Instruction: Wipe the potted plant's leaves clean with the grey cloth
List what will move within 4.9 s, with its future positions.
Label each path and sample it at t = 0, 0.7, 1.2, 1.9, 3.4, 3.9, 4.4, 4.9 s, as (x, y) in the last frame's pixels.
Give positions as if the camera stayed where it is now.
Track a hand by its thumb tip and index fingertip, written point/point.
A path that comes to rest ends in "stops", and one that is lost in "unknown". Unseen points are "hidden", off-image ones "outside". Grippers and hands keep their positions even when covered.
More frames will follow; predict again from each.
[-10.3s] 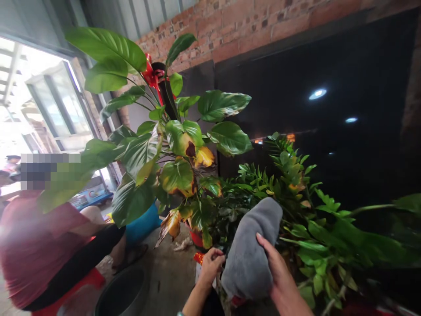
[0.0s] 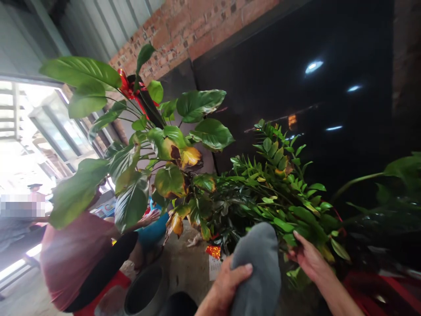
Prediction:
grey cloth: (257, 270) (222, 225) (226, 239) (238, 255) (226, 237) (211, 238) (206, 241) (206, 239)
left hand: (247, 257)/(250, 251) (219, 216)/(223, 219) (221, 224)/(223, 225) (239, 239)/(238, 238) (228, 230)/(227, 228) (211, 229)/(208, 231) (204, 229)/(200, 232) (202, 226)/(202, 228)
right hand: (287, 230)/(292, 237) (288, 233)/(292, 237) (288, 236)/(292, 237) (290, 237)/(294, 235) stops

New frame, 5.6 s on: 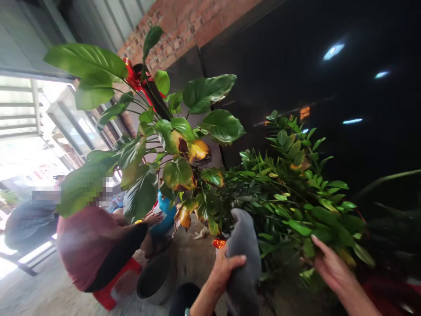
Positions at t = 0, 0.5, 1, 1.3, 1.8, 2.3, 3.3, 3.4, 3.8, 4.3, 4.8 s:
grey cloth: (244, 262) (249, 245) (257, 243) (247, 234) (255, 239) (254, 244) (248, 251) (235, 230) (257, 267) (262, 282) (247, 272)
left hand: (244, 251)/(241, 247) (251, 234)/(248, 231) (259, 235)/(255, 232) (244, 219)/(244, 216) (251, 226)/(251, 222) (252, 232)/(251, 228) (248, 243)/(245, 237) (234, 213)/(231, 212) (259, 259)/(257, 251) (254, 288)/(252, 277) (242, 266)/(244, 264)

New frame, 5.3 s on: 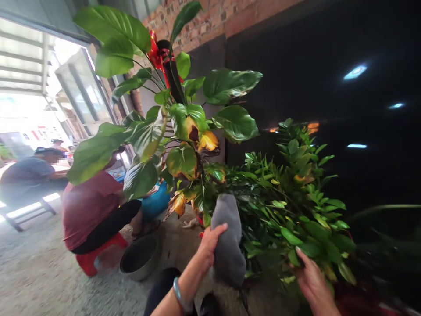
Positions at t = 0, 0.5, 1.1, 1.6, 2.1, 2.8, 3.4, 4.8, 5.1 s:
grey cloth: (228, 240) (239, 243) (241, 262) (236, 265) (239, 245) (241, 219) (241, 217) (228, 218) (213, 276)
left hand: (230, 226)/(227, 228) (246, 236)/(242, 231) (253, 248)/(249, 243) (251, 248)/(249, 243) unknown

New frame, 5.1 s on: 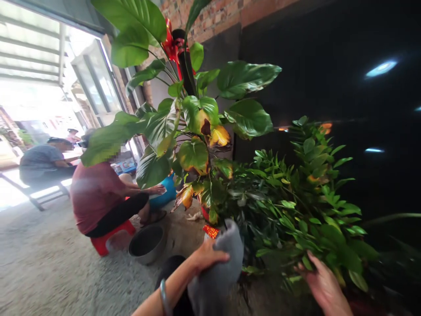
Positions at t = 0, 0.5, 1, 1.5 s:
grey cloth: (218, 266) (230, 237) (240, 227) (253, 232)
left hand: (228, 250)/(226, 247) (237, 227)/(233, 227) (247, 225)/(240, 220) (260, 220)/(255, 218)

